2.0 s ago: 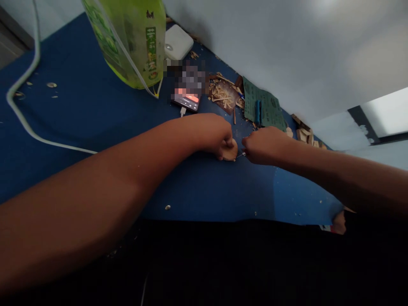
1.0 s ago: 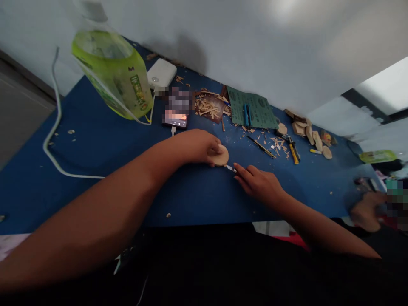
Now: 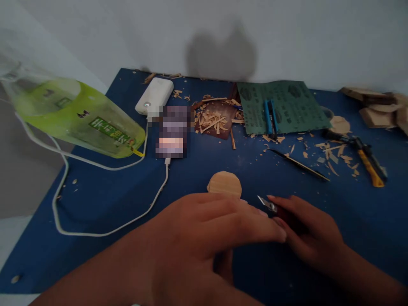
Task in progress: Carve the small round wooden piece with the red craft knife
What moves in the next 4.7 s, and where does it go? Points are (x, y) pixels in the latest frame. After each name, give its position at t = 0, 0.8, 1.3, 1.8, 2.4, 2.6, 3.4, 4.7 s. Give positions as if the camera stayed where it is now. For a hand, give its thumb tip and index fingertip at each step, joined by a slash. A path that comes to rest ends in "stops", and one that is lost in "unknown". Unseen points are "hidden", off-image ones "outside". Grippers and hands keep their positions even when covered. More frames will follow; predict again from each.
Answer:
small round wooden disc: (224, 188) (224, 189) (223, 180) (222, 183) (219, 173) (216, 164) (217, 165) (235, 201)
red craft knife: (284, 214) (286, 204) (264, 205) (260, 212) (265, 204) (250, 220) (246, 217) (294, 197)
left hand: (233, 245)/(282, 236) (226, 212)/(239, 172) (224, 195)/(232, 168) (225, 196)/(231, 171) (229, 189)/(229, 161) (227, 177)/(221, 151) (230, 177)/(222, 151) (227, 217)/(251, 197)
right hand: (276, 219)/(268, 198) (279, 213)/(274, 189) (272, 219)/(258, 203) (271, 224)/(255, 210) (276, 217)/(262, 202) (266, 235)/(251, 229) (266, 222)/(245, 217) (292, 208)/(288, 190)

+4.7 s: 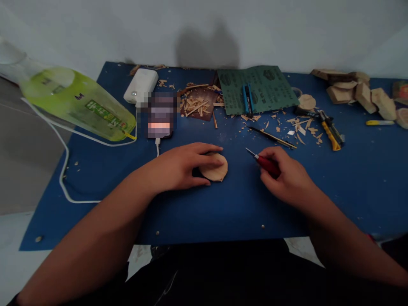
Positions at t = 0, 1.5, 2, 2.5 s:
red craft knife: (264, 162) (246, 183) (243, 183) (243, 182)
left hand: (209, 181)/(227, 163) (210, 187)/(219, 175) (207, 185)/(221, 171) (205, 185)/(213, 176)
right hand: (263, 171)/(259, 157) (241, 189)/(251, 187) (239, 189)/(251, 187) (243, 189)/(251, 186)

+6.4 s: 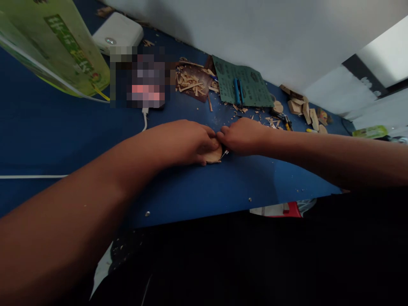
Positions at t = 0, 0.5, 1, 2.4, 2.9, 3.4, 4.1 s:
red craft knife: (228, 150) (231, 150) (249, 159) (231, 162) (232, 163) (234, 160) (234, 157)
right hand: (226, 142)/(224, 141) (230, 139)/(230, 139) (248, 162)/(247, 158) (232, 167)/(231, 164) (229, 168)/(237, 166) (228, 166)/(242, 164) (228, 163)/(240, 159)

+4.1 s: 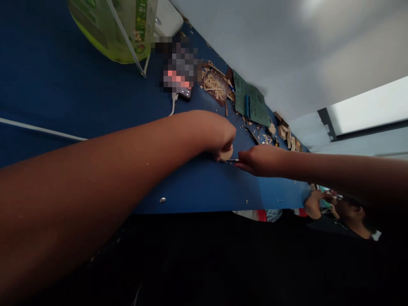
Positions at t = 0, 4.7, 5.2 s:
right hand: (236, 166)/(244, 164) (239, 171)/(235, 166) (239, 170)/(237, 166)

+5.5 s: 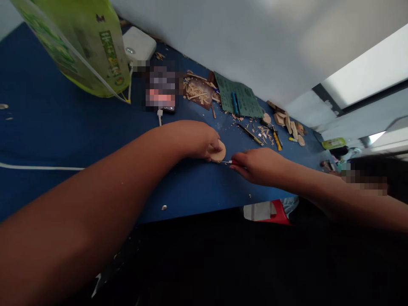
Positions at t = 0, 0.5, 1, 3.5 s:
red craft knife: (235, 162) (234, 162) (233, 163) (229, 155)
right hand: (233, 167)/(239, 166) (227, 166)/(241, 170) (226, 165)/(242, 169) (228, 162)/(232, 155)

